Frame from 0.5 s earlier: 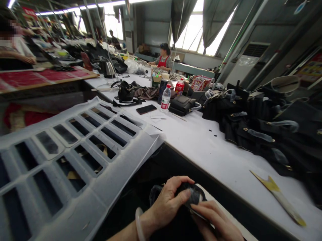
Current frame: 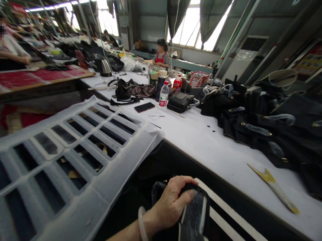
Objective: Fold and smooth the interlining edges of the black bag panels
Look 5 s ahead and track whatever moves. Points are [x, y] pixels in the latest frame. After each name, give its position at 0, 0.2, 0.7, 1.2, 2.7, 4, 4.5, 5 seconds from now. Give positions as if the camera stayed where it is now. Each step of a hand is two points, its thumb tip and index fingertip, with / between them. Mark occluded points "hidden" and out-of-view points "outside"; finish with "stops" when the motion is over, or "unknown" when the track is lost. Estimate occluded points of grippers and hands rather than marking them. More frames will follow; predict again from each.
black bag with two small white tabs: [189, 216] [186, 215] [187, 213] [186, 208] [185, 201] [187, 196] [188, 199] [183, 200]
left hand: [192, 193]/[197, 185] [190, 189]/[195, 182] [179, 176]/[194, 179] [196, 206]/[193, 178] [179, 183]/[177, 170] [196, 214]/[189, 173] [189, 194]/[191, 174] [181, 184]/[182, 170]

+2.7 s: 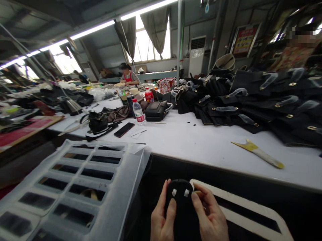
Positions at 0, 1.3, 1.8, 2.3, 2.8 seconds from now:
left hand: [170, 196]/[168, 181] [194, 222]/[178, 179] [183, 203]/[179, 180] [173, 195]/[173, 179] [173, 196]/[170, 185]
right hand: [193, 194]/[191, 187] [186, 197]/[186, 197] [186, 187]/[190, 187] [194, 200]/[193, 192] [188, 200]/[188, 196]

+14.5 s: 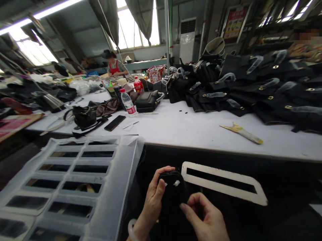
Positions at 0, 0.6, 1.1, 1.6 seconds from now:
black bag with two small white tabs: [172, 206] [172, 204] [172, 203] [174, 196]
left hand: [162, 177]/[170, 170] [163, 174]/[170, 170] [164, 173]/[172, 170] [169, 196]/[161, 175]
right hand: [183, 201]/[188, 211] [183, 197]/[190, 203] [178, 184]/[181, 190] [178, 176]/[184, 169]

